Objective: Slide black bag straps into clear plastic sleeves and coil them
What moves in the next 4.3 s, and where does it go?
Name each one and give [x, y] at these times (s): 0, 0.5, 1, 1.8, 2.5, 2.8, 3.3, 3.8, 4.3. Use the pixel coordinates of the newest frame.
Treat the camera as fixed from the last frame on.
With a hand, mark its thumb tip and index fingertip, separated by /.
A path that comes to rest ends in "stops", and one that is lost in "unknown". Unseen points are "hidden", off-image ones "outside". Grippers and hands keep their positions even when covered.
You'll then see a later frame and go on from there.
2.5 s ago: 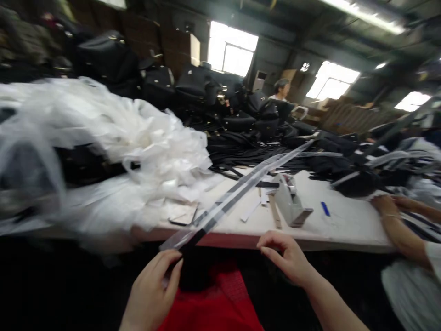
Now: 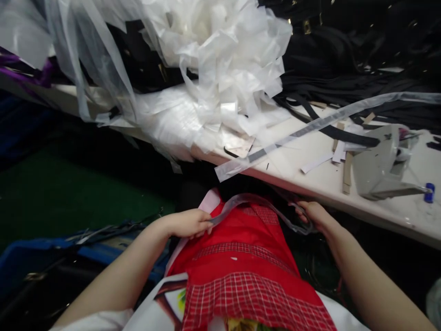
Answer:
black strap in clear sleeve: [255, 200] [231, 217] [225, 216] [206, 207] [225, 206] [198, 175] [217, 176] [224, 168] [230, 60]
left hand: [214, 226]/[209, 236] [221, 229]/[215, 238] [211, 212]/[216, 222] [204, 206]/[199, 218] [216, 215]/[215, 238] unknown
right hand: [293, 200]/[290, 208] [235, 208]/[249, 218] [233, 204]/[249, 212] [211, 199]/[228, 208] [225, 224]/[212, 192] [206, 220]/[208, 217] [225, 203]/[231, 208] [236, 194]/[235, 196] [260, 136]/[249, 138]

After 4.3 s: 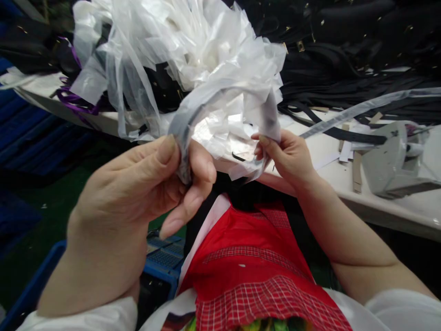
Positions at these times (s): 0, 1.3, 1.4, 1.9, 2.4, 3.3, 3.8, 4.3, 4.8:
black strap in clear sleeve: [231, 87] [236, 220] [223, 202] [202, 227] [211, 212] [214, 210] [184, 209] [208, 221] [204, 211]
left hand: [178, 134]/[204, 162] [215, 198]/[223, 207] [197, 193]/[204, 201] [191, 231]/[181, 254] [207, 210]/[209, 231] [213, 218]/[211, 228] [157, 180]/[169, 174] [204, 215]/[211, 249] [203, 218]/[200, 229]
right hand: [259, 138]/[251, 140] [251, 223]/[255, 241] [248, 222]/[251, 228] [207, 222]/[222, 229] [202, 221]/[203, 219] [216, 198]/[233, 213] [202, 244]/[206, 261] [220, 218]/[205, 201] [209, 217]/[209, 221]

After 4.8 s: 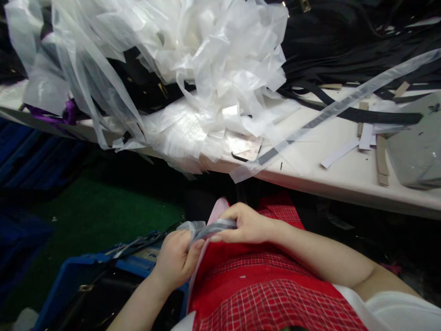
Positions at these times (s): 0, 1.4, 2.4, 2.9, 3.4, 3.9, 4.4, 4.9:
black strap in clear sleeve: [207, 230] [172, 196] [214, 235] [223, 221] [268, 249] [268, 252] [263, 240] [258, 236]
white paper strip: [340, 153] [340, 153] [340, 153] [340, 153] [340, 153] [340, 153] [332, 164] [371, 170]
left hand: [206, 241]/[205, 248] [126, 183]/[170, 187] [216, 225]/[208, 255] [207, 199]/[228, 224] [273, 234]/[275, 217] [274, 234]/[280, 233] [268, 223]/[270, 227] [265, 218]/[269, 224]
right hand: [213, 241]/[213, 242] [210, 224]/[213, 230] [239, 233]/[244, 232] [232, 225]/[222, 225] [267, 248]/[273, 243] [265, 254]/[262, 244] [332, 167]/[337, 153] [368, 170]/[367, 169]

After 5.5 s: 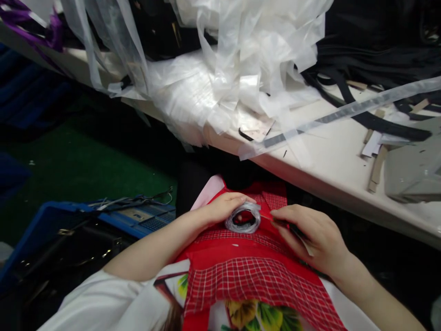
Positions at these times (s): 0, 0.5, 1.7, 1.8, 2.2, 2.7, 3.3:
black strap in clear sleeve: [243, 218] [242, 219] [251, 227] [252, 227] [255, 228] [255, 228] [254, 215]
white paper strip: [293, 232] [258, 227] [256, 211] [256, 212] [256, 218] [255, 221] [262, 204]
left hand: [251, 199]/[256, 205] [250, 200]/[257, 206] [256, 213]/[257, 222] [256, 212]/[259, 221] [257, 216]/[257, 206] [261, 230]/[259, 207] [266, 197]/[266, 195]
right hand: [280, 224]/[271, 217] [252, 221]/[245, 216] [256, 201]/[252, 206] [258, 202]/[255, 208] [256, 215]/[257, 213] [253, 217]/[262, 218] [267, 215]/[264, 200]

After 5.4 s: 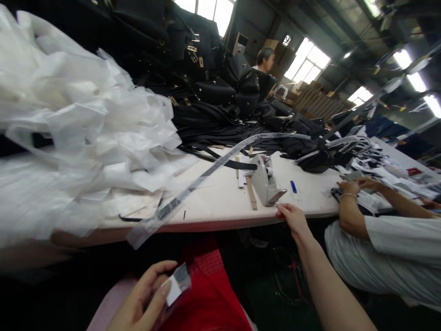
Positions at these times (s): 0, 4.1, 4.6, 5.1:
black strap in clear sleeve: [234, 151] [234, 151] [227, 151] [265, 121]
left hand: [177, 276]/[176, 264] [102, 274]/[101, 230] unknown
right hand: [273, 203]/[276, 208] [210, 178]/[216, 173] [207, 167]/[214, 164] [274, 109]/[267, 114]

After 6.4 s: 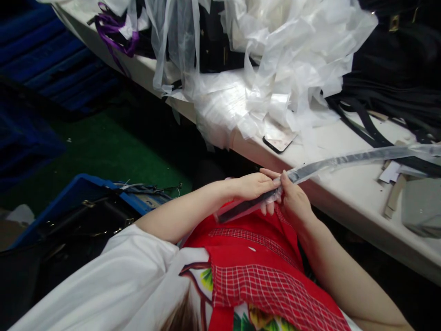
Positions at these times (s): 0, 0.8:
black strap in clear sleeve: [331, 163] [389, 150]
left hand: [287, 182]/[279, 204] [267, 194]/[260, 214]
right hand: [284, 170]/[263, 172] [309, 164]/[292, 174]

